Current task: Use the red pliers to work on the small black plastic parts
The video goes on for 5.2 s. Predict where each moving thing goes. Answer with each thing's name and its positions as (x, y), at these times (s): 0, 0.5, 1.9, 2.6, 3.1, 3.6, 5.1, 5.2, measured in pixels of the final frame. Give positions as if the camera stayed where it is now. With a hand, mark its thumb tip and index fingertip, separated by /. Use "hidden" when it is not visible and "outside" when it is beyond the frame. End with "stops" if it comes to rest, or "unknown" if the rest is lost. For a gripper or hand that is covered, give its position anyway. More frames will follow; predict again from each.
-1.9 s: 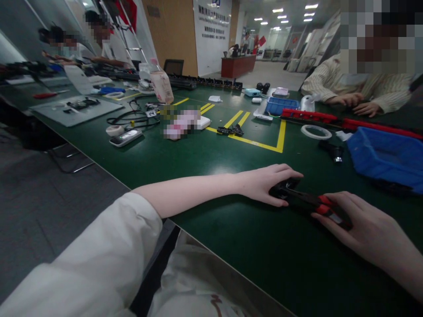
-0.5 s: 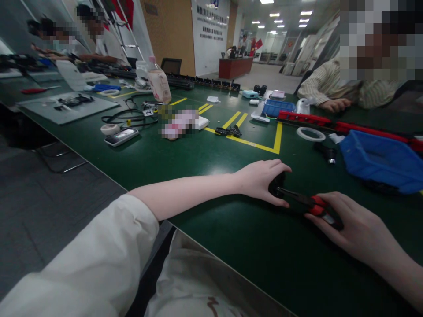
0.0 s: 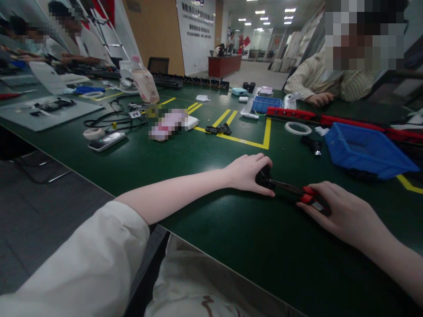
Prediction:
red and black needle-nose pliers: (306, 195) (308, 192) (313, 186) (313, 186) (315, 189) (315, 188) (312, 193) (312, 192)
small black plastic part: (264, 178) (263, 179) (267, 180) (273, 181) (274, 182) (275, 183) (267, 184) (266, 184)
left hand: (274, 195)/(271, 169) (269, 188)/(266, 175) (268, 187)/(274, 175) (266, 187)/(265, 182) (268, 184)/(263, 182) (269, 184)/(266, 186) (270, 194)/(270, 187) (269, 193)/(274, 186)
right hand: (300, 206)/(304, 193) (301, 202)/(307, 192) (305, 194)/(310, 179) (313, 196)/(307, 181) (311, 195)/(310, 184) (316, 199)/(312, 185) (301, 197)/(306, 191) (301, 196)/(306, 191)

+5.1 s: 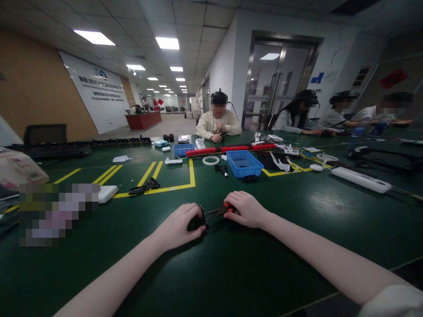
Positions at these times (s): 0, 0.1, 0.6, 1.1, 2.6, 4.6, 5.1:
red and black needle-nose pliers: (228, 208) (228, 207) (228, 207) (228, 212) (228, 218) (228, 215) (228, 213)
left hand: (203, 228)/(201, 222) (202, 227)/(203, 218) (206, 230)/(205, 203) (208, 240)/(208, 209) (210, 240)/(206, 220) unknown
right hand: (223, 216)/(226, 208) (223, 215)/(226, 208) (223, 214)/(226, 207) (222, 219)/(225, 212) (224, 223)/(225, 216) (220, 224)/(226, 216) (219, 226)/(226, 215)

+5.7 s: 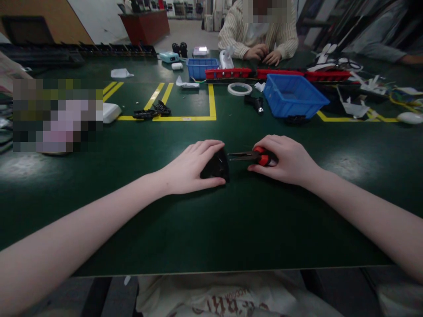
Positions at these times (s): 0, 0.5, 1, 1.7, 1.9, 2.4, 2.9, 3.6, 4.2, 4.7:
red and black needle-nose pliers: (262, 157) (257, 160) (255, 163) (258, 165) (258, 165) (258, 162) (257, 162) stops
left hand: (224, 178)/(226, 144) (226, 182)/(228, 158) (224, 185)/(220, 166) (221, 181)/(221, 165) (219, 179)/(217, 165) (221, 182)/(214, 164) (220, 180)/(215, 165) (221, 184)/(219, 167) (220, 181)/(220, 165) (220, 180)/(215, 162)
right hand: (250, 168)/(255, 154) (247, 173)/(250, 155) (245, 176)/(248, 157) (246, 175)/(253, 163) (247, 175)/(253, 163) (247, 173)/(252, 158) (246, 172)/(250, 157) (244, 172)/(251, 161) (244, 174)/(251, 162) (245, 175)/(252, 162)

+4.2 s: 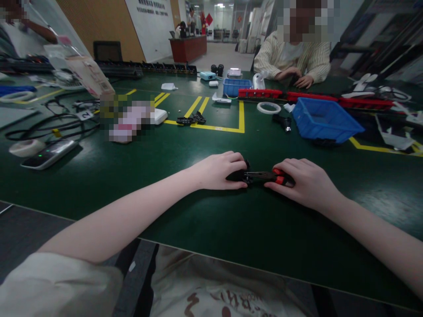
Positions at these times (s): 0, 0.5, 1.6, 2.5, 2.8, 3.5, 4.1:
small black plastic part: (240, 173) (239, 172) (239, 175) (242, 183) (242, 183) (240, 182) (236, 171)
left hand: (244, 186)/(245, 173) (244, 185)/(240, 169) (247, 189)/(248, 168) (247, 198)/(242, 178) (250, 201)/(242, 178) (249, 199)/(244, 177) (243, 185)/(241, 160)
right hand: (267, 184)/(275, 175) (268, 186)/(275, 176) (266, 187)/(275, 177) (273, 185)/(273, 181) (271, 185)/(272, 180) (275, 183)/(272, 177) (271, 181)/(273, 164)

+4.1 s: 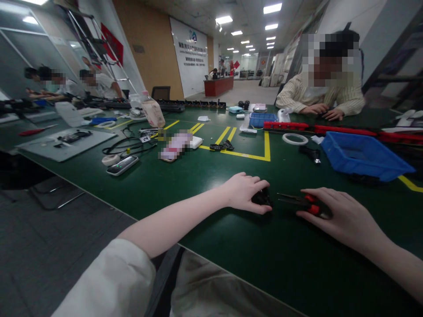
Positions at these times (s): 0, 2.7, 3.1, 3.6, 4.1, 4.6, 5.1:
red and black needle-nose pliers: (312, 204) hidden (321, 202) (344, 193) (342, 206) stops
small black plastic part: (262, 197) (270, 182) (269, 180) (282, 188) (287, 192) stops
left hand: (270, 212)/(267, 188) (277, 190)/(278, 176) (278, 187)/(276, 178) (302, 195)/(278, 190) (308, 199)/(284, 193) (307, 200)/(284, 193) (306, 204)/(287, 194)

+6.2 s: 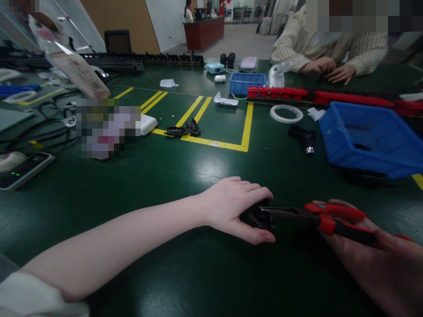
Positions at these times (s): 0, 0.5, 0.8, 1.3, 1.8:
small black plastic part: (258, 216) (258, 216) (258, 214) (257, 211) (256, 204)
left hand: (279, 246)/(270, 207) (278, 244)/(272, 205) (275, 241)/(272, 203) (279, 239)/(267, 203) (278, 232)/(267, 198)
right hand: (365, 220)/(334, 206) (358, 217)/(333, 204) (359, 218)/(335, 205) (373, 222)/(345, 208) (365, 219)/(343, 205)

